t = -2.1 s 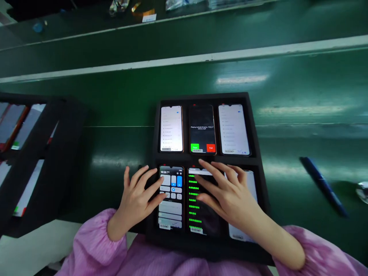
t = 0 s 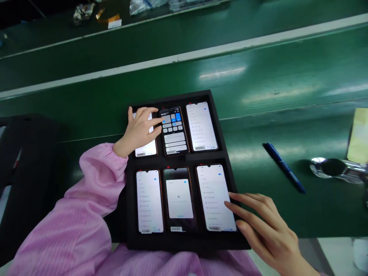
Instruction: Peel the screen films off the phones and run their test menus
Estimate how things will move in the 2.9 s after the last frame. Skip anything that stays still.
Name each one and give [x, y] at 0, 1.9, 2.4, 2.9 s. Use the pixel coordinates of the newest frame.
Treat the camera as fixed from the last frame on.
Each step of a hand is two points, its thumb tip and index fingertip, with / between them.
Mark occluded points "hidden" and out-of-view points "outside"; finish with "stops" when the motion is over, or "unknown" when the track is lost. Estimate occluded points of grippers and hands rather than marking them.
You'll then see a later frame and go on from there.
black tray of six phones showing white pass/fail screens: [17, 180] outside outside [103, 194]
left hand: [159, 126]/[164, 122] outside outside [80, 224]/[85, 208]
right hand: [238, 212]/[225, 202] [74, 155]/[88, 149] outside/[23, 191] [158, 204]/[158, 170]

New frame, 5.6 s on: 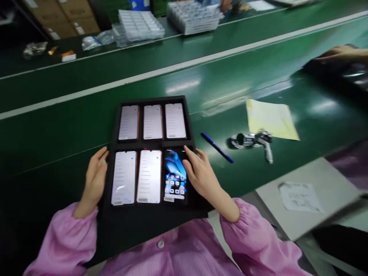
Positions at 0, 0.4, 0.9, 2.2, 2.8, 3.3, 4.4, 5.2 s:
black tray of six phones showing settings menus: [151, 147] [147, 142] [145, 140] [139, 139] [139, 140] [138, 141] stops
left hand: [103, 163]/[104, 149] [117, 166]/[114, 155] [117, 166]/[114, 156] [118, 168]/[114, 157] stops
right hand: [183, 162]/[180, 146] [190, 165]/[182, 158] [193, 178]/[184, 169] [194, 195]/[182, 189] [186, 205]/[176, 190] [182, 197]/[175, 178] [176, 195]/[171, 175] [179, 211]/[174, 195]

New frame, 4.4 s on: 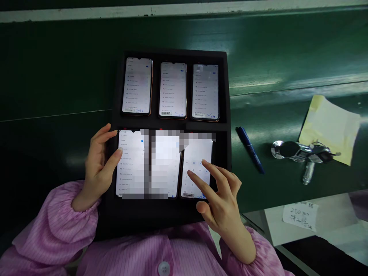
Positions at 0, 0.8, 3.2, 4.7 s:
right hand: [197, 206]/[189, 173] [197, 230]/[187, 196] [215, 206]/[207, 184] [214, 234]/[197, 203]

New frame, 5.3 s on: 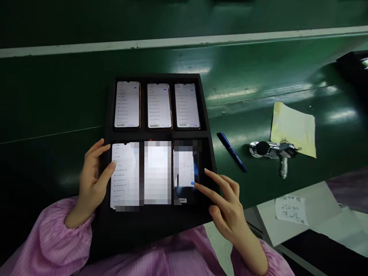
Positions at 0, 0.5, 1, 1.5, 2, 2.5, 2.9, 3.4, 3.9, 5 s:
black tray of six phones showing settings menus: [158, 138] [157, 137] [169, 120] [184, 100] [188, 81] hidden hidden hidden hidden hidden
chrome tally counter: [262, 150] [262, 150] [262, 150] [262, 150] [268, 147] [224, 174] [221, 226] [226, 240] [237, 246] [262, 196]
right hand: [209, 205]/[193, 186] [202, 187]/[191, 171] [231, 187]/[224, 172] [206, 158]/[209, 141] [279, 148]/[271, 134] [276, 211]/[273, 173] outside/[271, 268] outside outside/[253, 265] [324, 202]/[287, 194]

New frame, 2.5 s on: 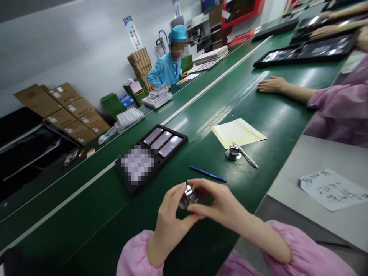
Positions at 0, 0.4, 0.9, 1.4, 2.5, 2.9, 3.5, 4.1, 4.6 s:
chrome tally counter: [189, 197] [186, 227] [185, 231] [186, 230] [197, 205] [206, 156] stops
chrome tally counter: [233, 153] [233, 153] [233, 153] [233, 153] [233, 153] [234, 155] [228, 185] [225, 205] [223, 204]
left hand: [194, 212]/[182, 187] [202, 248]/[182, 219] [200, 254]/[180, 220] [203, 248]/[184, 216] [209, 207]/[201, 189] [211, 160]/[206, 150] [239, 190]/[234, 170] [236, 208]/[228, 184] [228, 201]/[225, 184]
right hand: [193, 200]/[189, 183] [193, 219]/[191, 228] [196, 229]/[190, 231] [195, 227]/[195, 236] [225, 182]/[222, 188] [238, 150]/[240, 148] [240, 177]/[238, 185] [238, 198]/[231, 199] [232, 197]/[228, 203]

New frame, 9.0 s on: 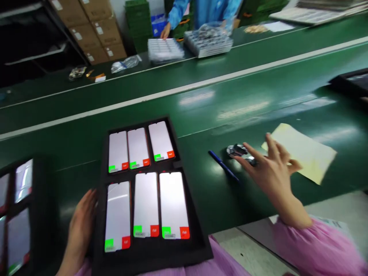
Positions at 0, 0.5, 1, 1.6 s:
black tray of six phones showing white pass/fail screens: [144, 176] [138, 168] stops
left hand: [81, 201]/[89, 189] [118, 178]/[115, 164] [143, 191]/[136, 172] [156, 188]/[149, 174]
right hand: [236, 158]/[240, 146] [164, 162]/[164, 147] [156, 165]/[160, 166] [152, 161]/[156, 162]

